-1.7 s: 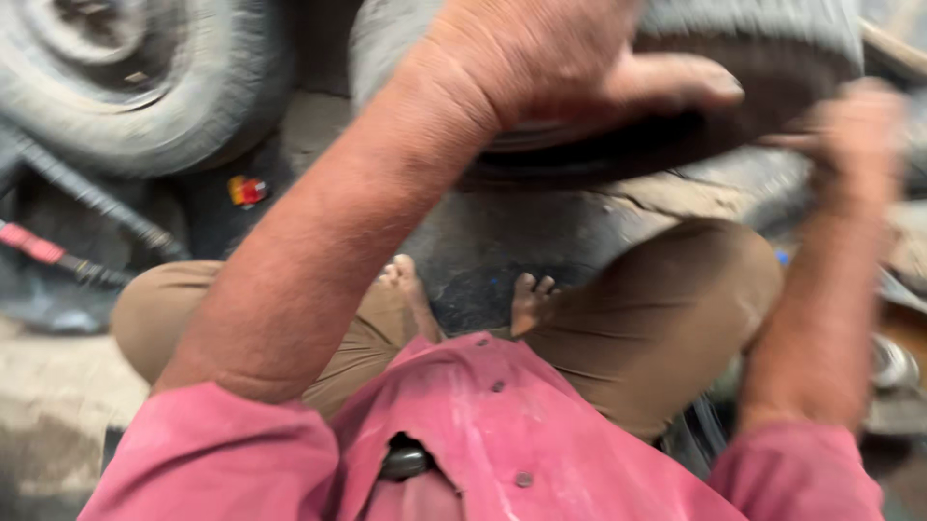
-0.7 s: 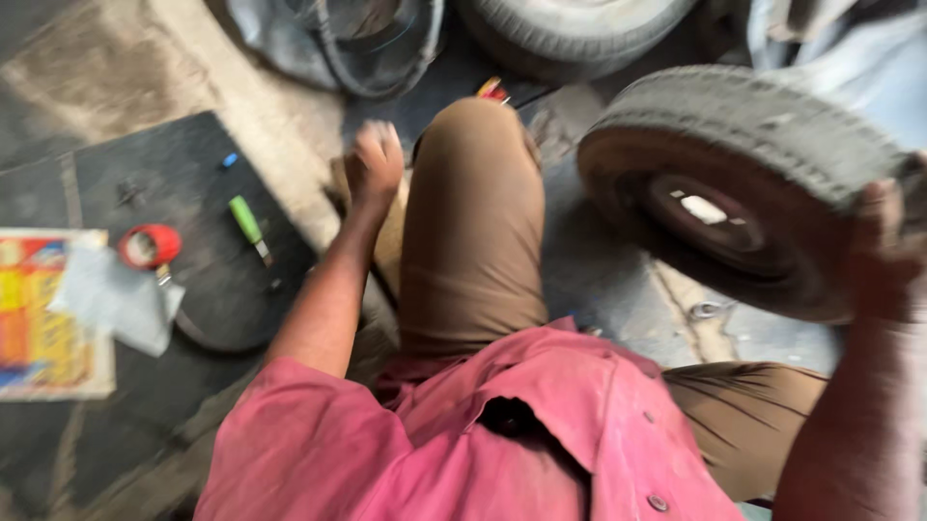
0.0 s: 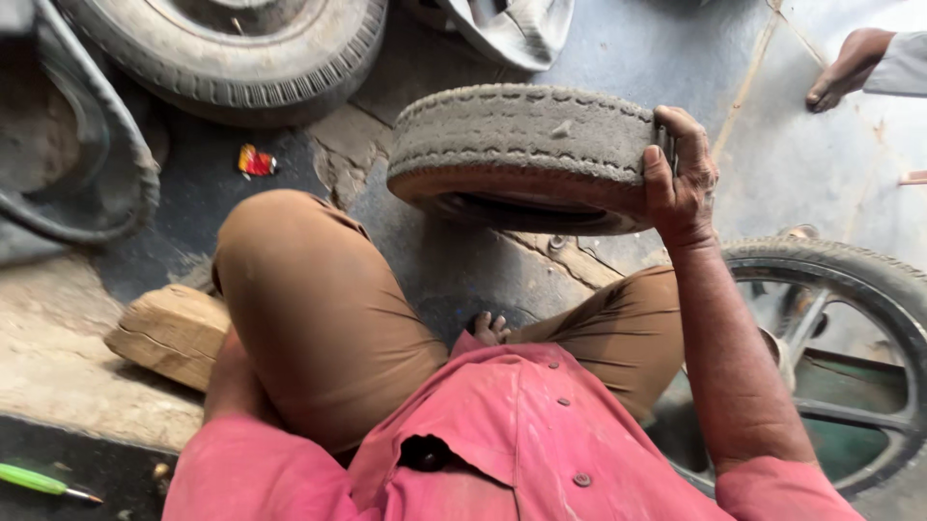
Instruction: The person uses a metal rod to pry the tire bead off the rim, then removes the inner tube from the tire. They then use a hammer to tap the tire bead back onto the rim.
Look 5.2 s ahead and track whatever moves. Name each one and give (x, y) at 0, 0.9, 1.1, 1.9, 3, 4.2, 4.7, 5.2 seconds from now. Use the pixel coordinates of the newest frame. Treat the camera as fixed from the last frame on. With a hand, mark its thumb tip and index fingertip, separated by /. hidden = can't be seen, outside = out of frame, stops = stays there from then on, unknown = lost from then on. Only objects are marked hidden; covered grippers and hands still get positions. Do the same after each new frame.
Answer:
small worn grey tire on a steel rim: (529, 159) (706, 149) (776, 114) (569, 215) (585, 292) (604, 294) (612, 293) (626, 266)
long ribbed metal rod: hidden (616, 38) (725, 12) outside (834, 241) hidden hidden (745, 174)
left hand: (277, 241)/(270, 250) (531, 38)/(523, 63) outside (613, 166)/(583, 167) (635, 242)/(596, 231) (634, 240)/(601, 236) (640, 221)/(607, 222) (660, 178)/(618, 181)
right hand: (649, 148)/(662, 112) (641, 77)/outside (694, 41)/(708, 6) (873, 122)/(869, 98) outside/(887, 175) unknown

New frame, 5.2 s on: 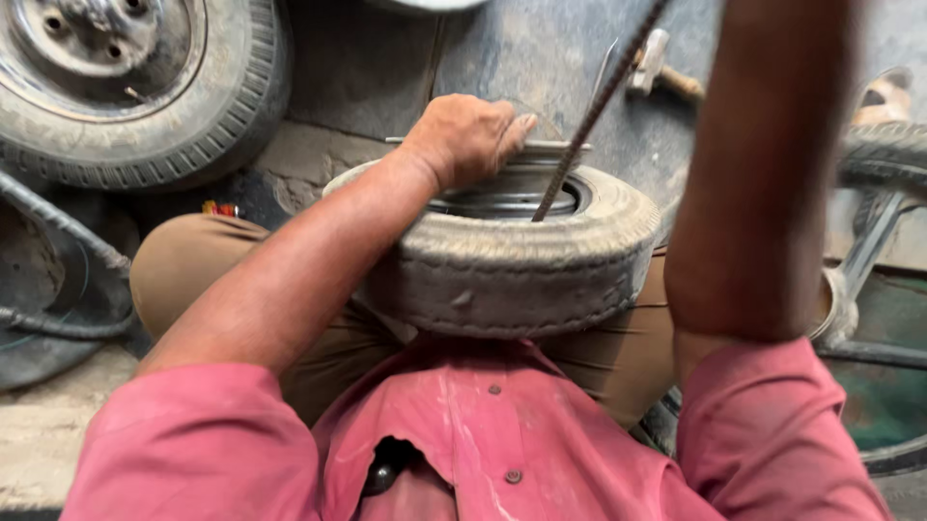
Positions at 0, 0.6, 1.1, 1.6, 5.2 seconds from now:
small worn grey tire on a steel rim: (492, 239) (507, 109) (507, 109) (507, 109) (459, 99)
long ribbed metal rod: (605, 94) outside outside outside hidden
hammer with wooden handle: (663, 75) (663, 75) (663, 75) (663, 75) (539, 48)
left hand: (531, 123)/(500, 136) outside outside outside unknown
right hand: outside outside outside (740, 7)/(719, 7) (505, 96)/(535, 48)

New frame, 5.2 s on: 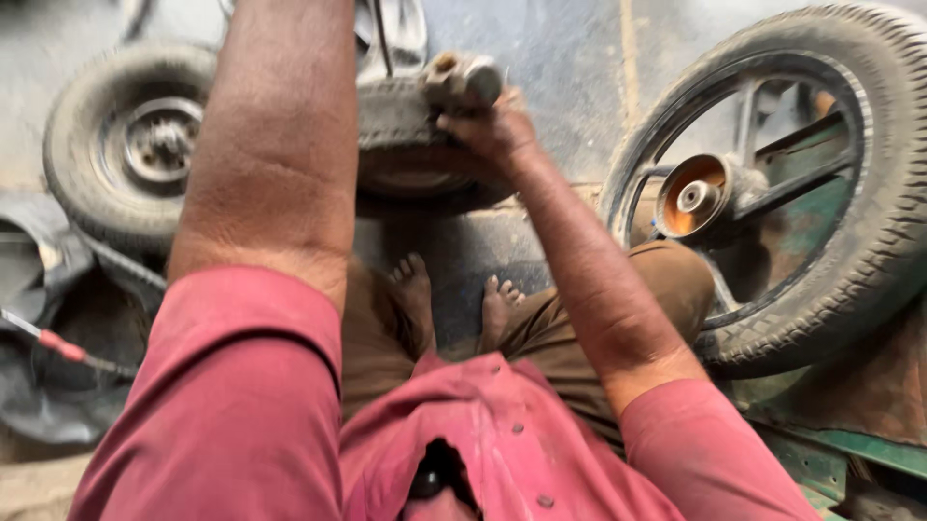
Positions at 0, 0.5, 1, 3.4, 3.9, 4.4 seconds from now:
small worn grey tire on a steel rim: (413, 137) (401, 153) (394, 160) (409, 123) (403, 196) (408, 201)
long ribbed metal rod: hidden (380, 45) (368, 88) hidden (376, 1) (391, 103)
hammer with wooden handle: (463, 87) (446, 116) (453, 144) (505, 65) (450, 211) (464, 239)
right hand: (442, 122)/(457, 86) (430, 149)/(459, 119) (429, 167)/(450, 130) (445, 76)/(452, 28) (423, 190)/(416, 161) (449, 209)/(428, 187)

